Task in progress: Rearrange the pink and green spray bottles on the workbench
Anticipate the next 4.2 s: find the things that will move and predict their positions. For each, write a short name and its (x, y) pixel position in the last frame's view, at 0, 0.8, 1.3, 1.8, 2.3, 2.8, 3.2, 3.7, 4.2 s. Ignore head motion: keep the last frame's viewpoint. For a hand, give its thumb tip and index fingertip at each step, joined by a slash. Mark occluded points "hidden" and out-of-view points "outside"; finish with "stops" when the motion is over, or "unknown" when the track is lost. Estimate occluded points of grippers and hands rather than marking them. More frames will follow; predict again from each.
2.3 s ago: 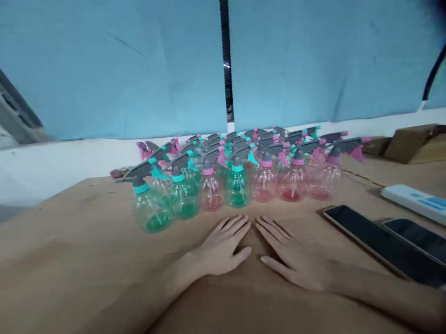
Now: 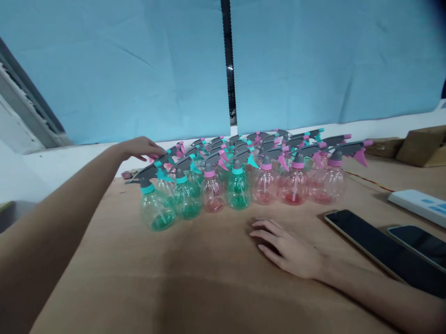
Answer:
green spray bottle: (164, 180) (206, 200) (248, 220) (245, 225) (240, 220) stops
right hand: (262, 247)/(250, 239) (260, 248)/(251, 218) (259, 251)/(259, 204) (259, 250)/(254, 211) (261, 256)/(251, 219) (262, 250)/(248, 232) stops

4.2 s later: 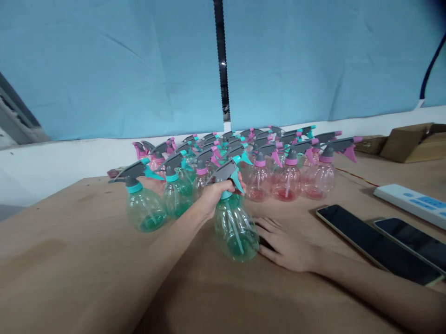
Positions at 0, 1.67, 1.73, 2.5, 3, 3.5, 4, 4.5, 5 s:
green spray bottle: (235, 220) (204, 231) (190, 235) (135, 223) (143, 204) stops
left hand: (236, 190)/(244, 185) (212, 206)/(222, 196) (198, 208)/(206, 198) (128, 205)/(131, 193) (139, 189)/(139, 183) unknown

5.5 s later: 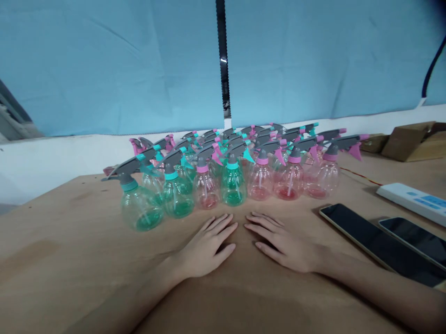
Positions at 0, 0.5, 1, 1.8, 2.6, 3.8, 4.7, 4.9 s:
green spray bottle: (187, 167) (187, 167) (187, 167) (184, 166) (237, 189) (240, 213) stops
left hand: (234, 246)/(238, 225) (234, 246)/(238, 225) (222, 222)/(230, 214) (182, 139)/(180, 137) (230, 144)/(234, 132) (255, 195)/(263, 179) (237, 186)/(245, 176) (239, 186)/(247, 176)
right hand: (257, 246)/(245, 226) (257, 246)/(244, 227) (258, 246)/(245, 229) (259, 245)/(246, 230) (265, 226)/(257, 214) (265, 231)/(255, 221) stops

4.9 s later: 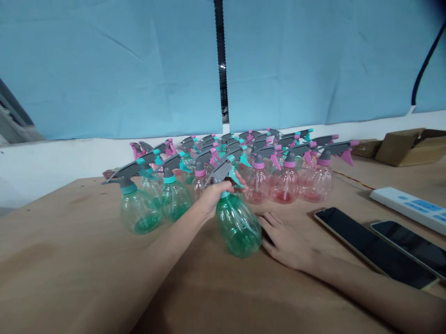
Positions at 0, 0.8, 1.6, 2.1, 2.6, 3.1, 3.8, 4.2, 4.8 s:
green spray bottle: (237, 218) (236, 217) (236, 216) (237, 219) (205, 229) (172, 214) (177, 198) (176, 195) (176, 193)
left hand: (235, 190)/(242, 181) (234, 189)/(240, 181) (234, 189)/(242, 172) (234, 190)/(241, 182) (216, 204)/(218, 185) (179, 215)/(167, 194) (179, 198)/(167, 178) (181, 203)/(165, 181) (181, 205)/(181, 187)

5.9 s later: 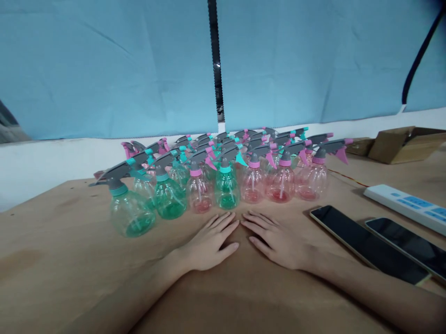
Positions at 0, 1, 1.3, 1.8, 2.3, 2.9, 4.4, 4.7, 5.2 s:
pink spray bottle: hidden hidden hidden hidden hidden hidden (228, 188) (231, 215) (229, 215)
right hand: (252, 239)/(240, 223) (252, 240)/(241, 223) (251, 240)/(240, 223) (251, 239)/(240, 223) (251, 240)/(240, 223) (253, 238)/(242, 234) (254, 237)/(243, 222) stops

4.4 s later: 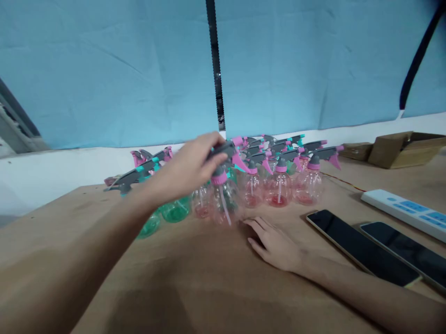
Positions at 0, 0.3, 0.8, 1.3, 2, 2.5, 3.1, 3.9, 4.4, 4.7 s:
pink spray bottle: (224, 193) (228, 218) (227, 218) (228, 220) (233, 222) (233, 223) (232, 220) (232, 221) (231, 221) (230, 227)
left hand: (225, 154)/(224, 154) (235, 182)/(236, 180) (234, 191)/(230, 175) (238, 207)/(246, 186) (225, 194)/(236, 183) (228, 195)/(233, 188) (228, 194)/(235, 179) (227, 193)/(234, 181) (226, 194)/(231, 186) (234, 199)/(244, 187)

